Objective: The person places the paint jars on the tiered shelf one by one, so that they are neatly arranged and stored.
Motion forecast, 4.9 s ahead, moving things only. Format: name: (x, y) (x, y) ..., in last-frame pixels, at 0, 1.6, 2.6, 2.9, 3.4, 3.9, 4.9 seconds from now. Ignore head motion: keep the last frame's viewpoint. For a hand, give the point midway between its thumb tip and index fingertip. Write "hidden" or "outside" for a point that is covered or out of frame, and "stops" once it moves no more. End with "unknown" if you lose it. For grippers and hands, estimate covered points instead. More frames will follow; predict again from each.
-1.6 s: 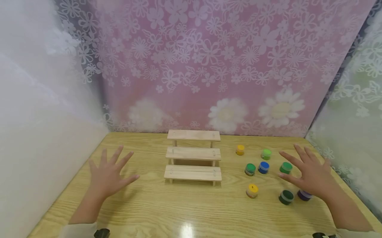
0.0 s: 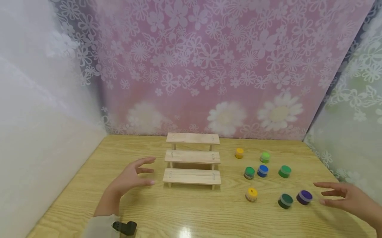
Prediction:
purple paint jar: (304, 197) (303, 197) (293, 184) (288, 176) (274, 170) (259, 166) (239, 167)
left hand: (160, 169) (169, 175) stops
right hand: (318, 190) (306, 192) (297, 179) (292, 173) (277, 165) (263, 161) (243, 163)

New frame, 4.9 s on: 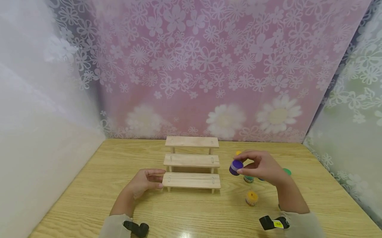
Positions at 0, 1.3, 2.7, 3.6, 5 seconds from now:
purple paint jar: (236, 168) (206, 152) (192, 138) (180, 134) (174, 138)
right hand: (240, 165) (209, 150) (195, 136) (183, 132) (178, 134)

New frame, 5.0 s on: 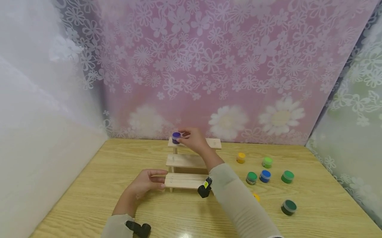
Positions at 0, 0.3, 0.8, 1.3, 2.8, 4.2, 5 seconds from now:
right hand: (181, 135) (184, 136) (189, 137) (195, 137) (226, 154) (278, 173) (291, 192)

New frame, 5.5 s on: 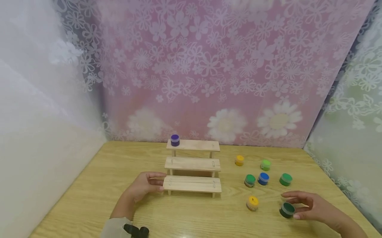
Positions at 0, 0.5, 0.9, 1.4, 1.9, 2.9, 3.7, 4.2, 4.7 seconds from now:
dark green paint jar: (287, 210) (285, 210) (284, 210) (274, 202) (259, 187) (227, 167) (210, 150) (203, 143) (196, 139)

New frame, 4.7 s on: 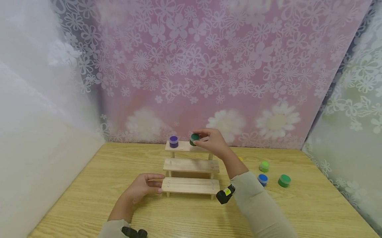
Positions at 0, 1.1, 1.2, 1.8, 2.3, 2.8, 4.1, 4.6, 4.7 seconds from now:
right hand: (197, 137) (193, 139) (193, 140) (199, 138) (211, 142) (223, 152) (260, 172) (260, 179) (260, 180)

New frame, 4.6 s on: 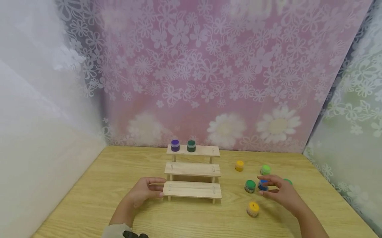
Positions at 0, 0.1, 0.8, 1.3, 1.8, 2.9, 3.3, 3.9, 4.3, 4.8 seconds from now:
pale paint jar with yellow lid: (253, 209) (253, 209) (253, 209) (252, 209) (251, 203) (247, 185) (243, 179) (235, 165) (232, 160) (226, 153)
right hand: (262, 182) (261, 184) (258, 202) (256, 205) (254, 199) (250, 182) (246, 176) (238, 162) (235, 158) (229, 152)

